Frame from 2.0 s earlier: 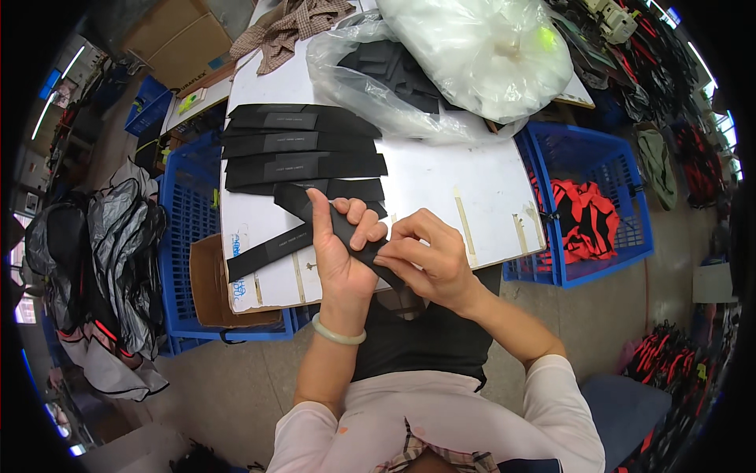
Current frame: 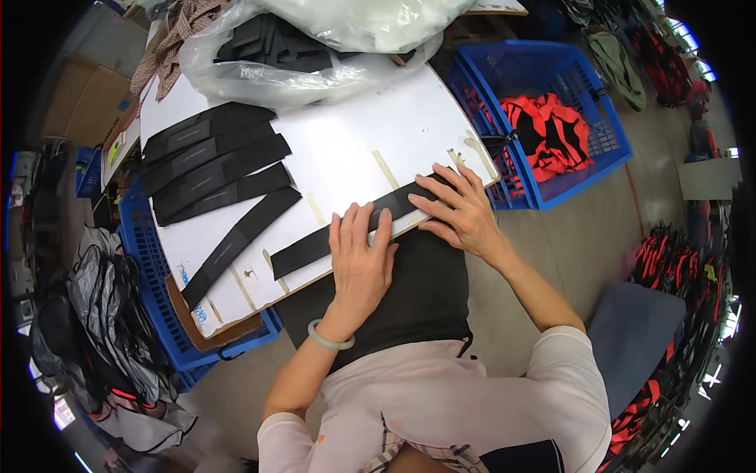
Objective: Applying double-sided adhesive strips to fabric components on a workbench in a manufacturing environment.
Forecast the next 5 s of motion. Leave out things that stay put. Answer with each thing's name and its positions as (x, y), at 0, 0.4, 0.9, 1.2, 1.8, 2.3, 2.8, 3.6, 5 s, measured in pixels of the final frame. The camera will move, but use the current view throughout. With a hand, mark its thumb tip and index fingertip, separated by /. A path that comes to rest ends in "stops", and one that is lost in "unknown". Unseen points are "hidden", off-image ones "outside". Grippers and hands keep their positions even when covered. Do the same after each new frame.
right hand: (426, 227)/(416, 199) (425, 227)/(418, 199) (424, 226)/(418, 201) (424, 225)/(419, 201) (429, 223)/(424, 199) (431, 221)/(424, 199) (431, 224)/(423, 199) (433, 220)/(425, 197) (311, 263)/(304, 249)

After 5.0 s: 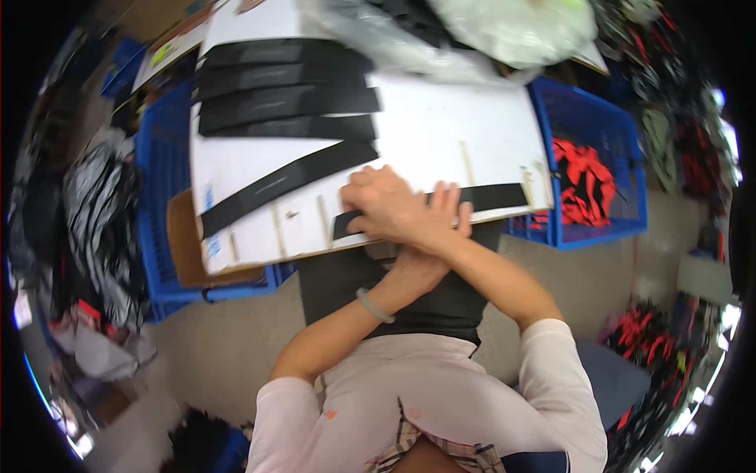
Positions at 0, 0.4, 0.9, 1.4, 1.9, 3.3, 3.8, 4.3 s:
black fabric strap: (431, 206) (431, 206) (401, 246) (275, 193) (265, 195) (257, 196) stops
black fabric strap: (289, 128) (289, 128) (289, 128) (273, 131) (273, 130) (308, 120) (311, 160) (304, 180)
left hand: (457, 236)/(464, 206) (448, 238)/(458, 205) (417, 243)/(435, 212) (298, 203)/(290, 171) (287, 197)/(274, 166) (274, 93)/(303, 80) (314, 120)/(326, 139) (300, 139)/(312, 157)
right hand: (351, 227)/(351, 210) (340, 224)/(341, 214) (463, 147)/(459, 147) (327, 119)/(325, 106) (301, 103)/(301, 96) (367, 170)/(392, 130) (368, 211)/(390, 193) (419, 392)/(421, 377)

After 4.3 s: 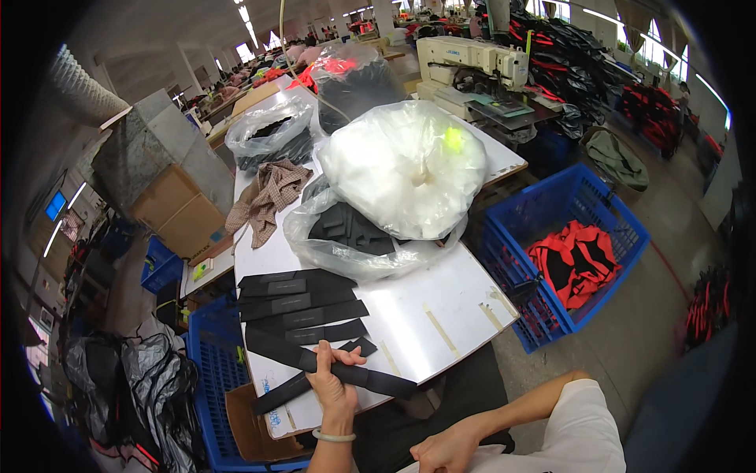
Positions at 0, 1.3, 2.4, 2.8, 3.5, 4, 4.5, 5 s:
black fabric strap: (332, 367) (381, 373) (380, 360) (356, 346) (346, 350) (346, 359) (332, 359) (329, 366)
small translucent white strip: hidden hidden hidden (365, 336) (375, 348) (379, 360) (379, 375) (377, 375)
left hand: (321, 343)/(332, 352) (398, 363)/(397, 370) (401, 354)/(403, 365) (367, 336)/(374, 324) (380, 351)/(379, 339) (384, 359)/(386, 358) (283, 332)/(309, 344) (283, 347)/(315, 357)
right hand: outside (421, 204)/(420, 205) (433, 207)/(436, 209) (400, 344)/(387, 338) (395, 365)/(399, 355) (390, 372)/(397, 364) (383, 386)/(391, 371) (370, 381)/(381, 369)

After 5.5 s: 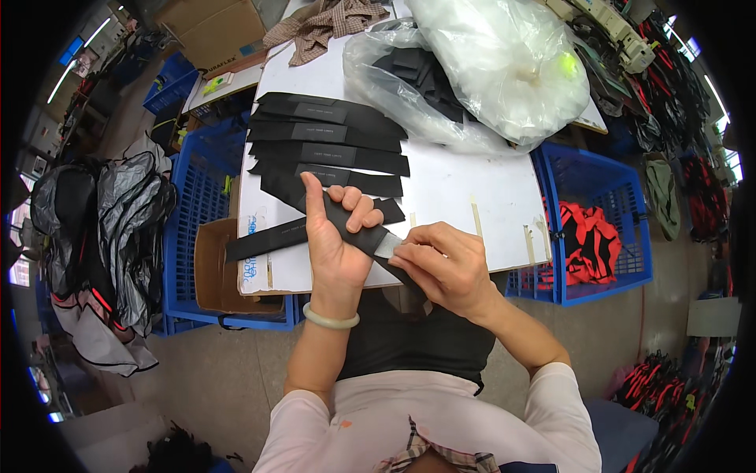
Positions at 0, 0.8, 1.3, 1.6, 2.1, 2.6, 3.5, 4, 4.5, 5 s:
black fabric strap: (346, 223) (341, 221) (385, 246) (356, 197) (374, 211) (450, 216) (444, 258) stops
left hand: (299, 177)/(334, 200) (301, 180)/(333, 205) (444, 256)/(417, 254) (362, 180)/(380, 210) (385, 197)/(427, 187) (401, 220)/(417, 226) (446, 289)/(464, 257) (452, 282)/(471, 258) stops
right hand: (394, 259)/(405, 251) (380, 287)/(381, 252) (400, 284)/(422, 284) (400, 280)/(408, 264) (425, 247)/(426, 237) (474, 236)/(474, 222) (489, 275)/(489, 251) (495, 268)/(490, 251) stops

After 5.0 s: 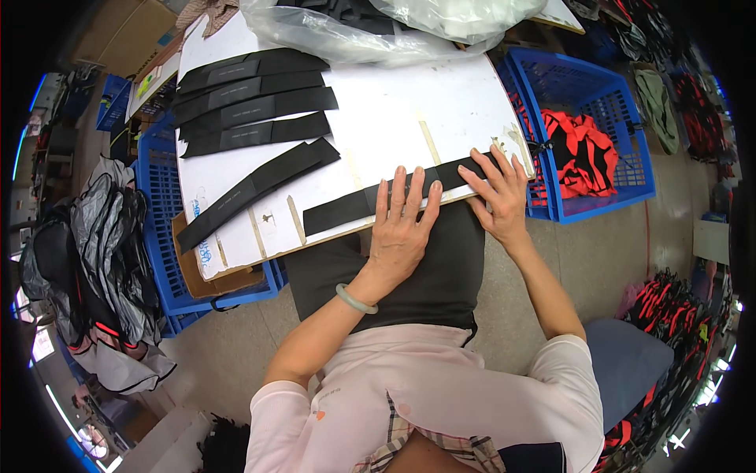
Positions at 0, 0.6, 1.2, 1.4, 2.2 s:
black fabric strap: (403, 193) (403, 194) (401, 197) (401, 191) (245, 195)
left hand: (419, 219)/(437, 186) (432, 217)/(444, 185) (438, 220)/(448, 188) (438, 216)/(447, 183) (252, 207)/(249, 186)
right hand: (471, 194)/(463, 170) (335, 215)/(337, 203) (334, 217)/(340, 207) (332, 213)/(340, 202) (301, 116)/(301, 110)

